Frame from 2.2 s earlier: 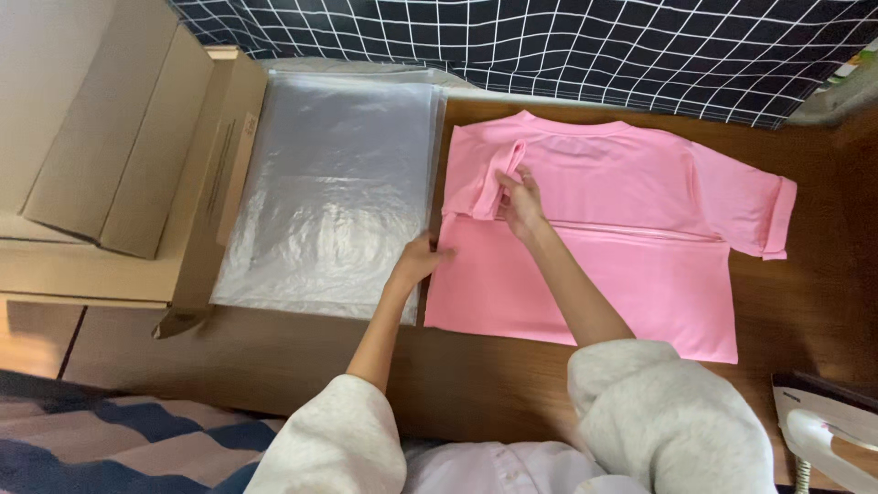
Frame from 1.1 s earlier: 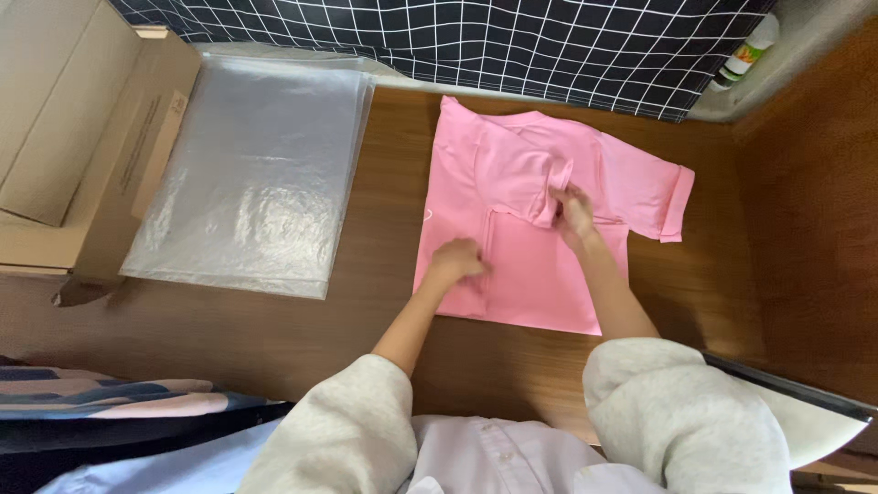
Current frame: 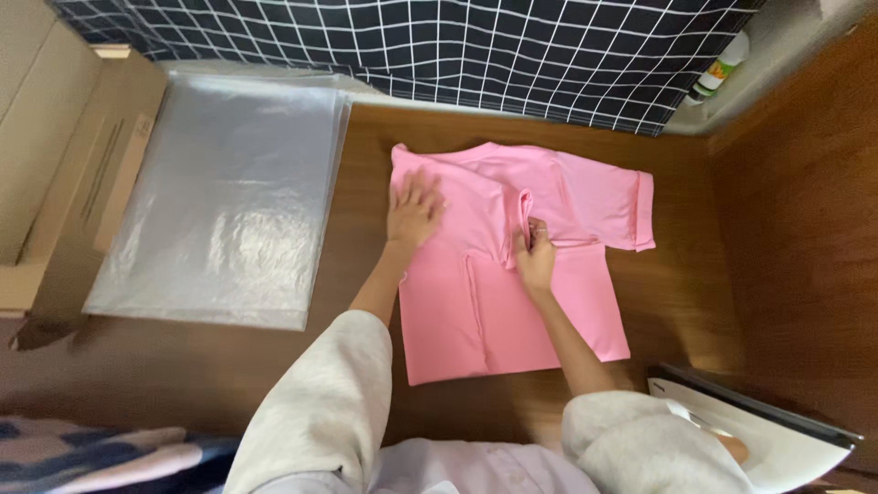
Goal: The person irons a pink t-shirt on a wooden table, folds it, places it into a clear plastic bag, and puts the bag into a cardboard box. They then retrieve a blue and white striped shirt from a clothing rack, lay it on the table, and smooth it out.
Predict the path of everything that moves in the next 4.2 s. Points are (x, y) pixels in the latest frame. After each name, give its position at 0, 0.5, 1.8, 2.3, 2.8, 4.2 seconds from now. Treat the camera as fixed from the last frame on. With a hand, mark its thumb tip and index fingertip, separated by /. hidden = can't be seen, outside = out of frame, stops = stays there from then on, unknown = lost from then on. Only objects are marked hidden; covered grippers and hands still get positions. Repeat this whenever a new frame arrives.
pink t-shirt: (508, 261) (505, 262) (509, 258) (476, 240) (468, 233) (431, 234)
left hand: (443, 204)/(441, 179) (452, 201)/(447, 180) (440, 239)/(436, 211) (411, 213)/(406, 187) (443, 224)/(434, 196) (478, 237)/(472, 228)
right hand: (521, 233)/(527, 222) (523, 221)/(528, 211) (441, 227)/(444, 211) (507, 243)/(514, 224) (550, 285)/(569, 277) (497, 140)/(504, 141)

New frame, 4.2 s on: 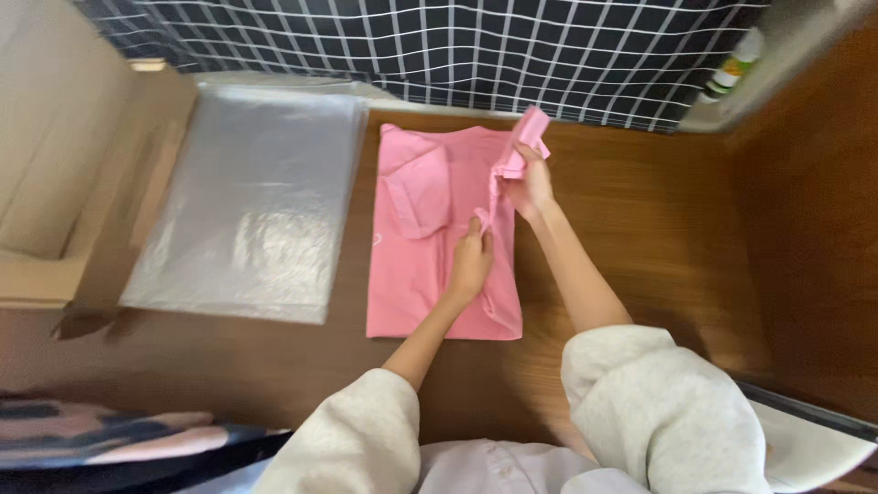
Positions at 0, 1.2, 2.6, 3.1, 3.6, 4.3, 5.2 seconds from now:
pink t-shirt: (446, 233) (444, 236) (444, 235) (439, 249) (448, 290) (452, 249) (450, 248)
left hand: (491, 236)/(486, 227) (404, 186)/(398, 187) (404, 221)/(407, 191) (373, 315)/(399, 278) (393, 288)/(400, 278) (388, 219)/(392, 221) (384, 218)/(368, 195)
right hand: (510, 141)/(518, 142) (439, 202)/(434, 177) (513, 215)/(505, 199) (501, 335)/(479, 305) (507, 280)/(499, 270) (513, 211)/(514, 212) (517, 223)/(529, 198)

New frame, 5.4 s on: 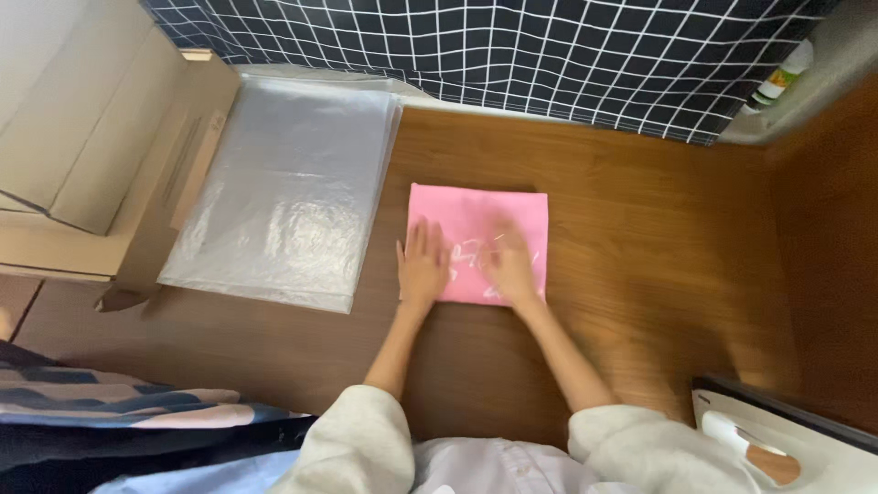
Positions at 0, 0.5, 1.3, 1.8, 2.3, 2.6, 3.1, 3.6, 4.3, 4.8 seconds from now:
pink t-shirt: (476, 243) (486, 245) (645, 269) stops
clear plastic bag: hidden (291, 194) (396, 198) (436, 232) (370, 272) (374, 271) (392, 293) (397, 304) (396, 310) (427, 280)
left hand: (447, 249)/(437, 224) (342, 255)/(324, 242) (365, 224)/(367, 217) (355, 238)/(357, 251) (490, 233)/(460, 215) (469, 253)/(467, 247) (447, 191)/(419, 150) (455, 201)/(453, 199) (395, 194)/(398, 205) (324, 208)/(303, 201)
right hand: (482, 251)/(487, 235) (469, 256)/(473, 230) (597, 236)/(602, 230) (548, 241)/(546, 235) (458, 284)/(445, 266) (496, 236)/(504, 215) (502, 261)/(496, 259) (462, 213)/(460, 193) (465, 238)/(473, 239) (565, 241)/(560, 251)

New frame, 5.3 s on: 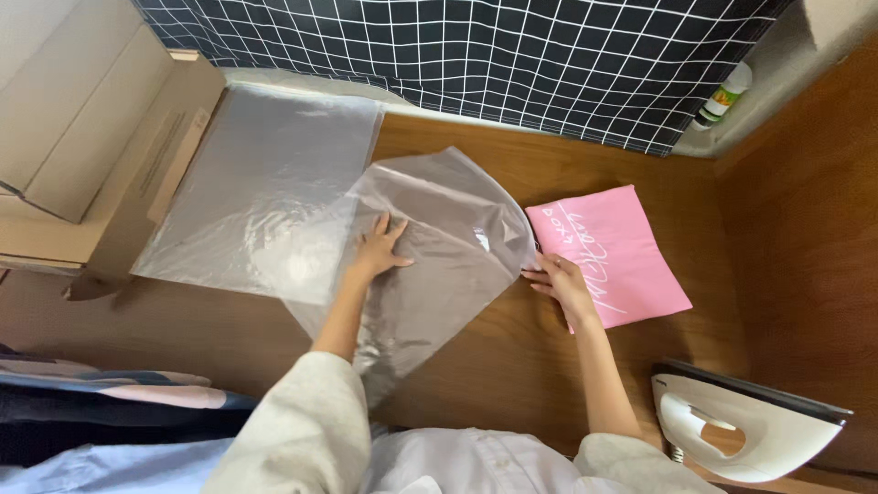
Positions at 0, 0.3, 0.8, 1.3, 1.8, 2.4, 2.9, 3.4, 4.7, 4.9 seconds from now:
pink t-shirt: (608, 257) (608, 257) (608, 257) (608, 257) (608, 255) (549, 239) (520, 210) (517, 213) (491, 242) (485, 283)
clear plastic bag: (398, 261) (375, 235) (351, 215) (349, 205) (347, 202) (362, 210) (349, 210) (356, 210) (370, 202) (388, 202)
left hand: (411, 264)/(405, 223) (378, 231)/(383, 212) (443, 250)/(442, 231) (444, 235)/(437, 237) (447, 238)/(451, 216) (469, 240)/(467, 217) (466, 261)/(476, 238) (477, 302)/(476, 282) (492, 249)/(491, 229) (493, 281)/(495, 263)
right hand: (537, 256)/(533, 260) (508, 269)/(510, 264) (463, 267)/(460, 266) (454, 267)/(452, 264) (577, 255)/(582, 236) (508, 245)/(512, 224) (536, 210)/(534, 194) (520, 260)/(522, 266) (580, 286)/(562, 287) (573, 295)/(559, 298)

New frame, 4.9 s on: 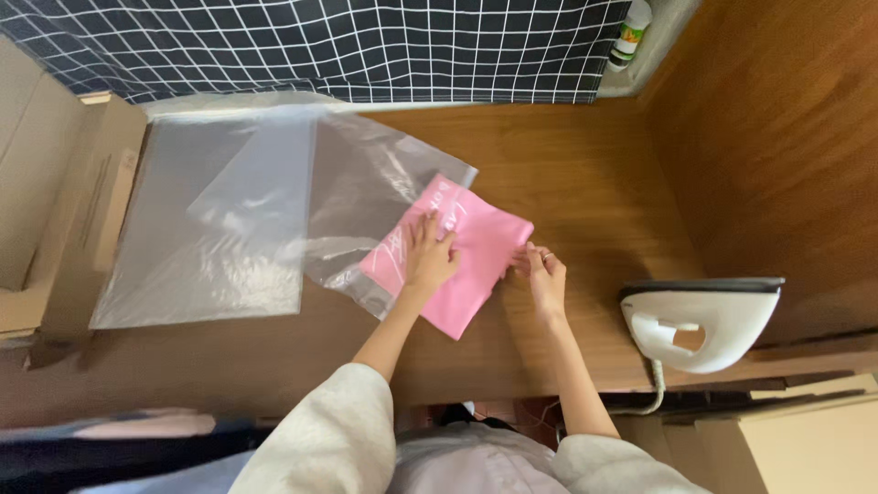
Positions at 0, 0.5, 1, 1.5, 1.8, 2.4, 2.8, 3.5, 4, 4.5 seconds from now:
pink t-shirt: (447, 254) (428, 352) (430, 343) (428, 310) (415, 287) (395, 240) (388, 209) (380, 148) (383, 135) (383, 135)
clear plastic bag: (336, 199) (377, 239) (381, 233) (388, 216) (394, 203) (391, 199) (389, 189) (387, 177) (373, 167) (377, 191)
left hand: (456, 252)/(454, 235) (445, 340)/(446, 332) (453, 332)/(450, 305) (453, 297)/(448, 270) (430, 273)/(426, 254) (429, 243)/(413, 214) (431, 215)/(418, 189) (432, 187)/(418, 176) (422, 201)/(411, 174) (345, 282)/(347, 283)
right hand: (529, 244)/(519, 251) (513, 333)/(504, 334) (517, 315)/(516, 306) (506, 249)/(506, 245) (498, 252)/(499, 248) (478, 229)/(483, 237) (468, 224)/(471, 230) (474, 222)/(477, 229) (526, 227)/(487, 226) (366, 277)/(365, 250)

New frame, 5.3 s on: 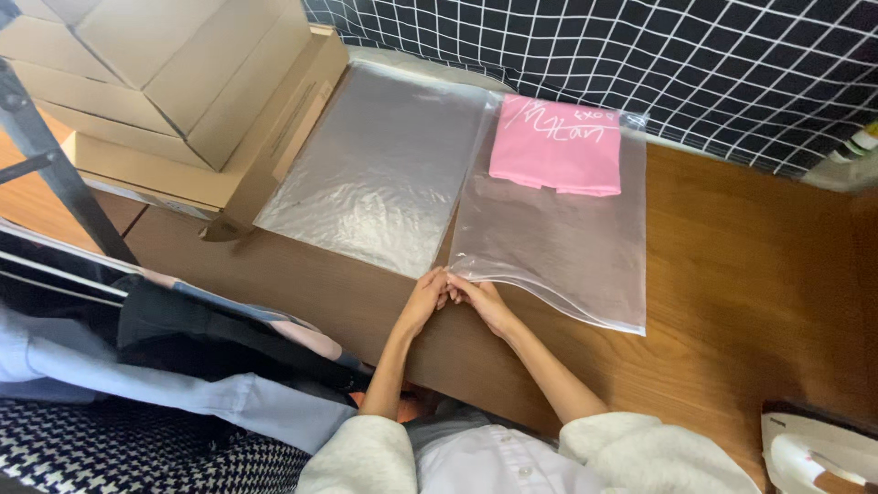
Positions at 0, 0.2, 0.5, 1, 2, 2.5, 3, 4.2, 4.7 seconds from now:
pink t-shirt: (557, 145) (557, 145) (557, 145) (557, 145) (557, 145) (557, 145) (557, 145) (582, 183) (590, 166)
clear plastic bag: (551, 209) (554, 209) (553, 208) (556, 208) (560, 210) (559, 212) (554, 219) (571, 233) (589, 175)
left hand: (449, 270)/(452, 284) (454, 271)/(457, 284) (451, 271)/(454, 280) (460, 278)/(455, 293) (449, 274)/(438, 291) (444, 242)/(452, 246) (469, 199)/(472, 203) (493, 166)/(475, 170) (487, 131)/(485, 136)
right hand: (450, 275)/(446, 287) (452, 276)/(449, 291) (444, 280)/(440, 294) (465, 280)/(465, 294) (651, 328)/(658, 342) (649, 291)/(637, 299) (638, 238)/(630, 242) (696, 225)/(690, 233) (733, 182)/(730, 190)

